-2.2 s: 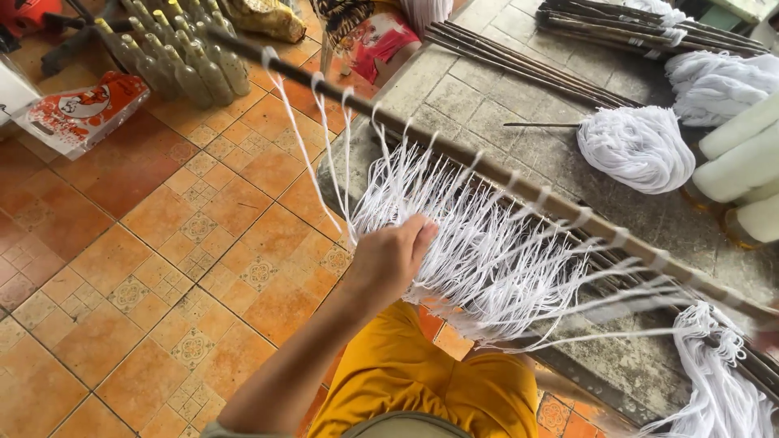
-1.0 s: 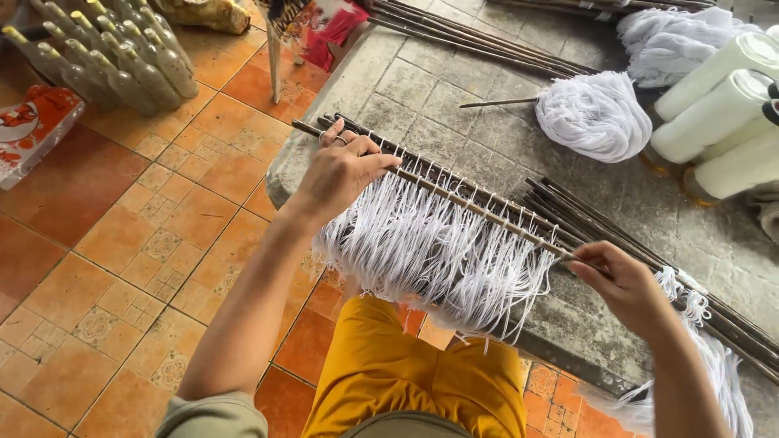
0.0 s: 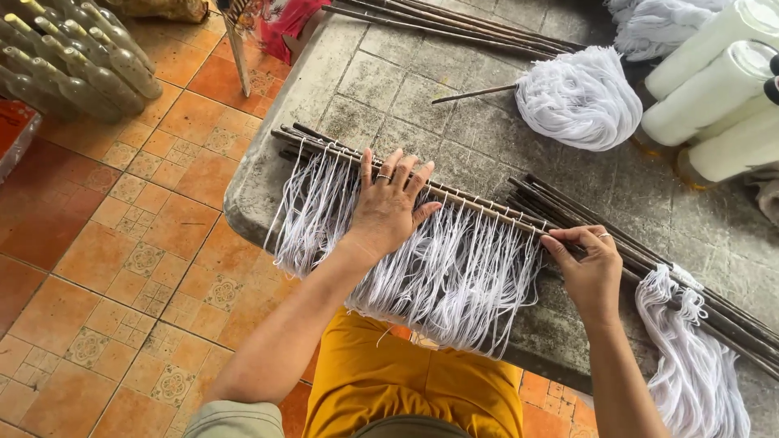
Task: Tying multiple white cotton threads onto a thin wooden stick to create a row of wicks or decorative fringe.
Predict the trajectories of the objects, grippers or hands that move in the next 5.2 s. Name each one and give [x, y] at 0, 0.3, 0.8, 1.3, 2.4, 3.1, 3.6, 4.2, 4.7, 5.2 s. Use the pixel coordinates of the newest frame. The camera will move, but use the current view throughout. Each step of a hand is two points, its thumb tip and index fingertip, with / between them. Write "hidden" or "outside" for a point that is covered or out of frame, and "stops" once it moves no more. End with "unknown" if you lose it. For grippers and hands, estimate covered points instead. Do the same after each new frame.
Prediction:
thin wooden stick with white threads: hidden hidden hidden [695, 280] [401, 190] [385, 192] [401, 177] [400, 205] [395, 191] [396, 207]
left hand: [440, 204]/[429, 166] [443, 202]/[434, 164] [620, 265]/[636, 245] [666, 263]/[674, 262] [471, 279]/[473, 274] [526, 330]/[515, 286] [489, 289]/[499, 291] [498, 300]/[499, 298] [504, 304]/[508, 299] [495, 295]/[496, 302]
right hand: [544, 240]/[553, 233] [556, 246]/[562, 234] [658, 375]/[658, 364] [736, 429]/[743, 417] [559, 303]/[549, 292] [524, 305]/[514, 285] [538, 299]/[536, 288] [535, 310]/[533, 301] [528, 306]/[531, 298] [524, 306]/[526, 302]

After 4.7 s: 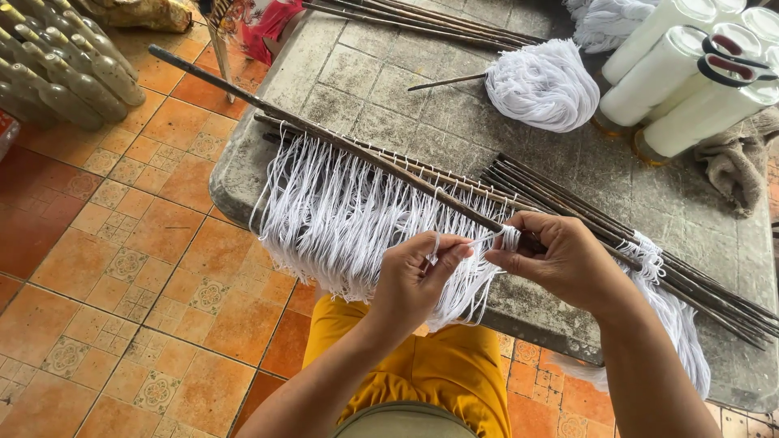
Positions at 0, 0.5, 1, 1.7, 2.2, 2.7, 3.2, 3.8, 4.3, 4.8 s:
thin wooden stick with white threads: [365, 155] [367, 171] [392, 184] [388, 195] [399, 207] [407, 217] [381, 181] [381, 194] [391, 183] [378, 159]
left hand: [467, 253]/[471, 250] [460, 247]/[461, 254] [376, 220]/[378, 209] [401, 237]/[381, 202] [279, 202]/[307, 213] [221, 196]/[251, 180] [410, 267]/[413, 242] [336, 201]/[353, 210] [283, 179]/[270, 161] [453, 260]/[458, 262]
right hand: [490, 256]/[493, 250] [487, 259]/[489, 256] [515, 272]/[519, 271] [520, 274]/[521, 271] [547, 287]/[543, 282] [559, 292]/[553, 288] [511, 277]/[507, 275] [517, 283]/[516, 282] [523, 283]/[519, 280] [501, 263]/[501, 260]

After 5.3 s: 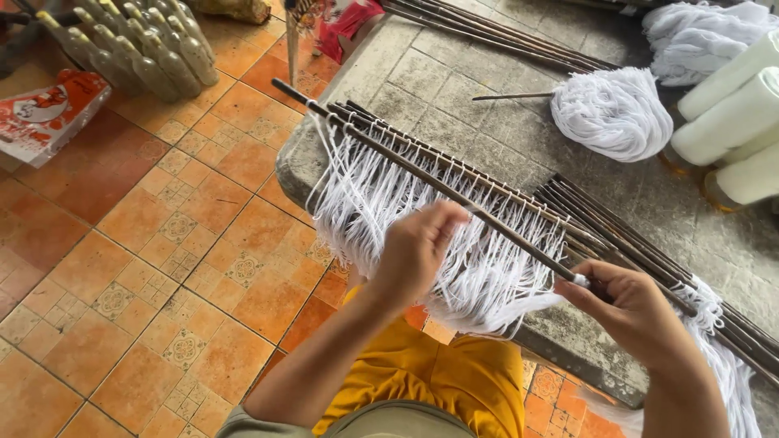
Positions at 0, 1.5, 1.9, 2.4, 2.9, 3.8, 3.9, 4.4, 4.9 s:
thin wooden stick with white threads: [438, 186] [444, 182] [452, 178] [452, 179] [456, 176] [461, 177] [465, 176] [466, 169] [448, 152]
left hand: [453, 218]/[460, 222] [399, 181]/[418, 183] [374, 168]/[378, 158] [390, 176]/[394, 166] [399, 181]/[399, 165] [418, 197]/[423, 192] [405, 189]/[412, 197] [399, 186]/[401, 185] [553, 282]/[558, 267]
right hand: [559, 292]/[557, 297] [557, 289]/[557, 286] [571, 292]/[569, 282] [573, 291]/[569, 281] [573, 289]/[570, 281] [585, 287]/[581, 280] [587, 286]/[585, 277] [589, 284]/[590, 269] [573, 275]/[570, 259]

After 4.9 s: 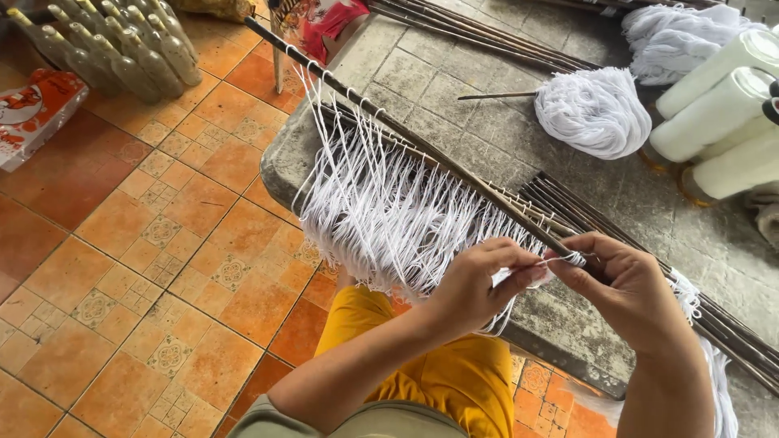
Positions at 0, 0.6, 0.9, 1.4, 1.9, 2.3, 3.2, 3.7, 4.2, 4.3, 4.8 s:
thin wooden stick with white threads: [432, 151] [441, 165] [448, 149] [447, 155] [453, 159] [439, 165] [434, 171] [426, 163] [434, 173] [434, 173] [435, 165]
left hand: [536, 278]/[541, 263] [387, 161]/[401, 157] [430, 197]/[432, 181] [528, 266]/[534, 263] [531, 271]/[537, 267] [436, 195]/[450, 195] [424, 195]/[405, 191] [525, 279]/[524, 257] [432, 198]/[446, 204] [422, 193]/[439, 196] [440, 209]/[441, 198]
right hand: [556, 271]/[553, 255] [562, 279]/[563, 272] [558, 271]/[560, 262] [552, 270]/[555, 260] [552, 271]/[553, 259] [546, 280]/[547, 270] [549, 282]/[552, 271] [543, 275]/[544, 265] [548, 281]/[552, 275] [549, 280]/[553, 276] [551, 279]/[553, 269]

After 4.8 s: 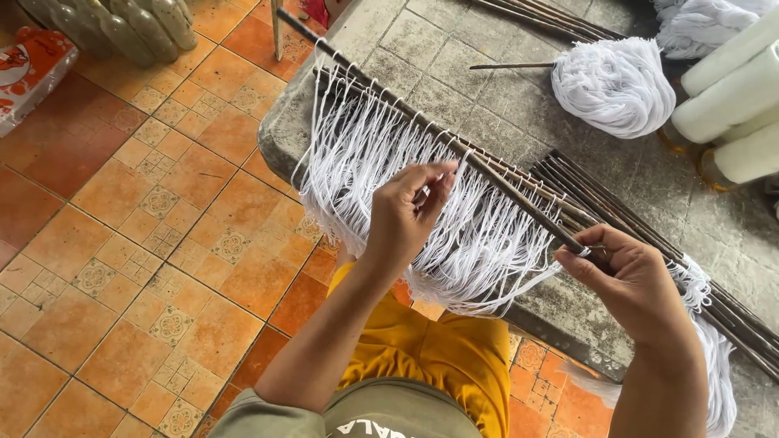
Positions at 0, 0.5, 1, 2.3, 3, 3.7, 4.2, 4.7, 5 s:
thin wooden stick with white threads: [444, 137] [446, 137] [452, 144] [437, 139] [425, 144] [431, 144] [437, 146] [427, 150] [427, 152]
left hand: [448, 185]/[450, 174] [462, 196]/[468, 185] [492, 223]/[500, 211] [444, 195]/[439, 189] [447, 183]/[447, 181] [521, 256]/[527, 243] [454, 203]/[469, 200] [507, 237]/[514, 246] [503, 257]/[510, 262]
right hand: [562, 262]/[565, 252] [562, 264]/[565, 255] [559, 260]/[563, 254] [550, 256]/[552, 237] [549, 264]/[555, 258] [544, 264]/[547, 252] [548, 264]/[552, 254] [553, 265]/[553, 243] [587, 253]/[569, 246]

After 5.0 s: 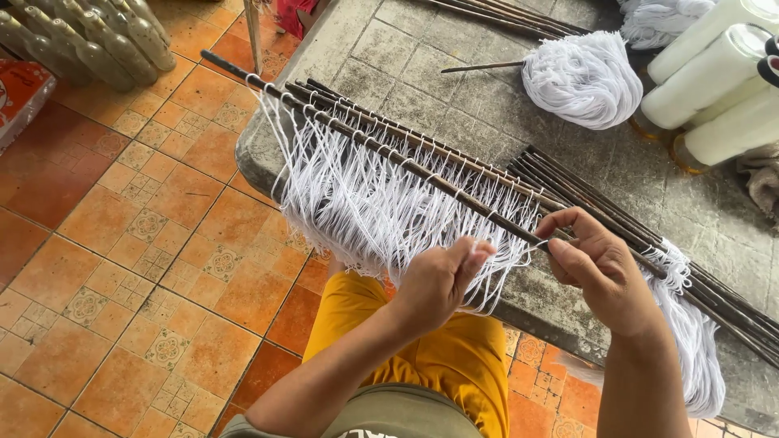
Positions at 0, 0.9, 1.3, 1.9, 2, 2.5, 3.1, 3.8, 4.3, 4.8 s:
thin wooden stick with white threads: [396, 158] [409, 132] [406, 139] [404, 139] [406, 141] [408, 144] [416, 150] [394, 243] [427, 167] [439, 145]
left hand: [477, 256]/[487, 260] [474, 253]/[448, 181] [466, 228]/[439, 161] [514, 274]/[510, 207] [508, 265]/[490, 197] [407, 196]/[368, 139] [359, 173]/[303, 121] [297, 209]/[303, 215] [391, 157]/[398, 145] [407, 145]/[414, 133]
right hand: [556, 246]/[539, 240] [613, 228]/[594, 241] [602, 225]/[581, 241] [598, 223]/[579, 244] [599, 226]/[580, 244] [606, 227]/[588, 247] [611, 228]/[592, 247] [683, 357]/[664, 338] [564, 238]/[559, 238] [545, 205]/[555, 200]

